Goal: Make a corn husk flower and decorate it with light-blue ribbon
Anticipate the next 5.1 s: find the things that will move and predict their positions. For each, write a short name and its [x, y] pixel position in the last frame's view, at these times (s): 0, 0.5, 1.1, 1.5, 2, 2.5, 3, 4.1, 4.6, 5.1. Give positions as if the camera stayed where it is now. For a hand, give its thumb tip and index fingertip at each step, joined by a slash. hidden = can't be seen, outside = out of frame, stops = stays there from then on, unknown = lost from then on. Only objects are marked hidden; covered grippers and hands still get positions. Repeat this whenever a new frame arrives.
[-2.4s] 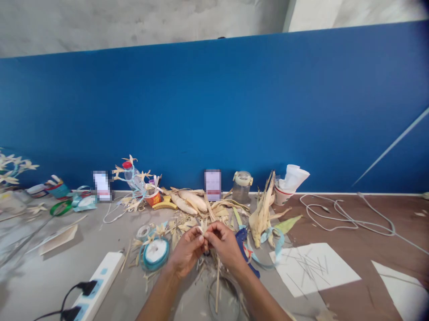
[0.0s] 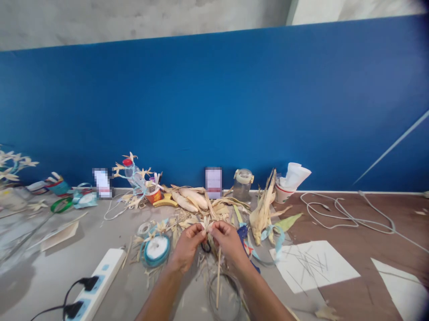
small corn husk flower: [206, 226] [196, 220] [200, 224] [199, 221] [200, 221] [198, 221] [199, 222] [206, 228] [198, 220] [195, 219]
blue hot glue gun: [245, 243] [245, 243] [245, 243] [236, 247] [239, 249] [233, 252] [247, 235] hidden [207, 267] [211, 249]
loose light-blue ribbon strip: [269, 243] [269, 243] [269, 243] [269, 243] [269, 243] [238, 241] [235, 226] [260, 227] stops
left hand: [208, 230]/[206, 235] [200, 227]/[195, 227] [202, 228]/[198, 231] [201, 226]/[198, 228] [202, 227]/[197, 228] [201, 226]/[197, 228] [202, 228]/[199, 228] [209, 234]/[206, 236] [202, 226]/[200, 228] [198, 224]/[197, 226]
right hand: [210, 227]/[213, 233] [221, 221]/[222, 226] [235, 229]/[234, 232] [241, 258]/[242, 235] [245, 253]/[245, 234] [231, 244]/[233, 243] [239, 232]/[240, 229] unknown

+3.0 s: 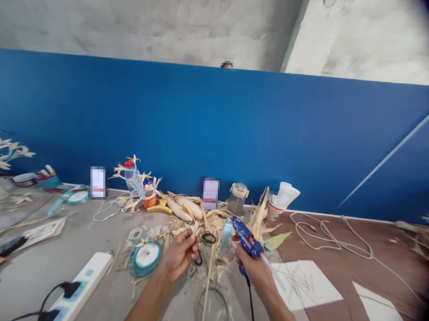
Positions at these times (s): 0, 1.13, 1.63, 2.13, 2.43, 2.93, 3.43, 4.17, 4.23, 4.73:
small corn husk flower: [196, 229] [202, 236] [194, 228] [191, 226] [190, 226] [187, 225] [191, 226] [194, 228] [194, 228] [198, 231]
blue hot glue gun: [247, 238] hidden [222, 251] [221, 248] [225, 245] [223, 248] [221, 254] [217, 262] stops
loose light-blue ribbon strip: [231, 235] [254, 240] stops
left hand: [198, 236]/[194, 236] [205, 242]/[201, 245] [197, 234]/[195, 237] [194, 231]/[192, 234] [194, 231]/[190, 232] [190, 230]/[186, 230] [193, 232]/[189, 234] [196, 235]/[192, 238] [196, 235]/[193, 237] [199, 236]/[196, 239]

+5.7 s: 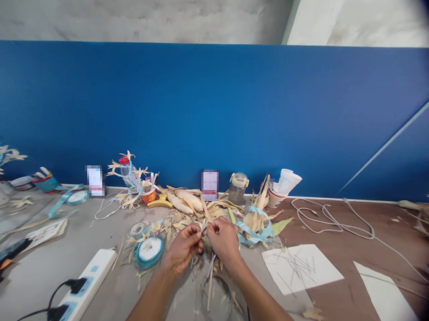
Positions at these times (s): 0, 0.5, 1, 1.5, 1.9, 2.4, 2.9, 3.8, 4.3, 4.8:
left hand: [204, 233]/[200, 234] [206, 237]/[204, 238] [207, 235]/[203, 239] [206, 238]/[208, 242] [208, 240]/[206, 242] [204, 232]/[199, 236] [206, 232]/[200, 239] [205, 235]/[203, 236] [206, 234]/[203, 237] [203, 228]/[200, 232]

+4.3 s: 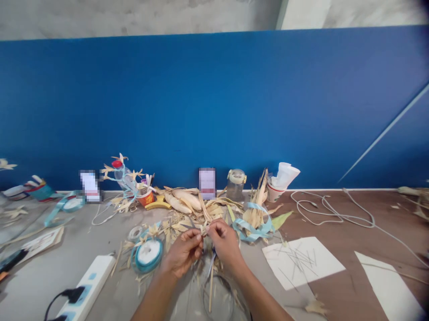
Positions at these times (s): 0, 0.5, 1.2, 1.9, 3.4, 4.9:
small corn husk flower: [204, 230] [201, 227] [200, 226] [191, 220] stops
blue hot glue gun: [215, 251] [215, 251] [215, 251] [224, 246] [210, 246] [210, 245]
left hand: [203, 235]/[201, 237] [200, 229]/[198, 233] [197, 228]/[198, 230] [191, 225]/[191, 225] [189, 224]/[192, 227] [190, 224]/[193, 228]
right hand: [209, 227]/[210, 237] [208, 226]/[208, 233] [205, 231]/[205, 234] [230, 260]/[230, 242] [210, 255]/[216, 228] [209, 253]/[214, 227]

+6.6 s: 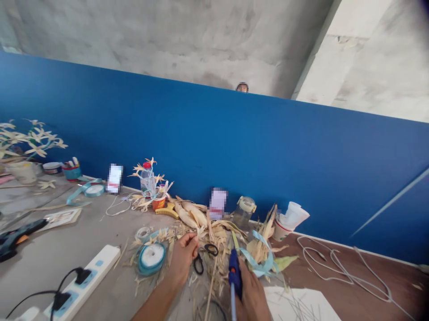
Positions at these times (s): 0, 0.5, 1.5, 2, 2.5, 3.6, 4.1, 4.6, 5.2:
small corn husk flower: [200, 233] [201, 233] [207, 239] stops
blue hot glue gun: [235, 271] [223, 272] [251, 266] stops
left hand: [199, 236]/[200, 240] [200, 237]/[201, 242] [206, 241]/[206, 246] [207, 242]/[207, 245] [205, 244]/[206, 244] [205, 249]/[210, 241] [209, 243]/[206, 247] [208, 241]/[205, 249] [210, 244]/[208, 252]
right hand: [233, 281]/[238, 255] [229, 289]/[225, 258] [213, 239]/[209, 246] [213, 241]/[211, 248] [211, 240]/[211, 248] [209, 240]/[208, 246] [208, 240]/[207, 245] [210, 241]/[211, 245] [210, 241]/[211, 246]

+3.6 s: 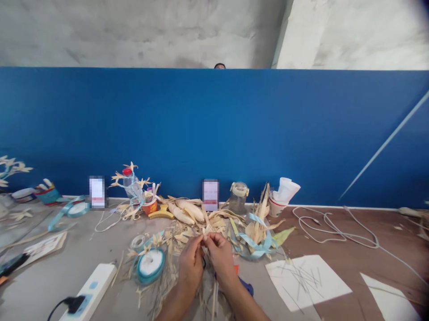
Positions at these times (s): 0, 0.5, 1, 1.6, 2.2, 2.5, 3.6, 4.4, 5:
small corn husk flower: [205, 232] [202, 234] [203, 234] [204, 235] [189, 233] [191, 234] [204, 238] stops
left hand: [201, 246]/[205, 237] [204, 240]/[202, 244] [203, 238]/[201, 247] [206, 241]/[205, 248] [191, 232]/[190, 238] [191, 232]/[191, 233] [206, 246]/[202, 251] [203, 242]/[201, 247] [203, 242]/[202, 247]
right hand: [204, 237]/[204, 243] [203, 237]/[203, 242] [204, 238]/[206, 241] [204, 238]/[206, 242] [190, 264]/[189, 258] [189, 254]/[190, 256] [206, 233]/[208, 248] [208, 239]/[212, 247] [208, 239]/[212, 248]

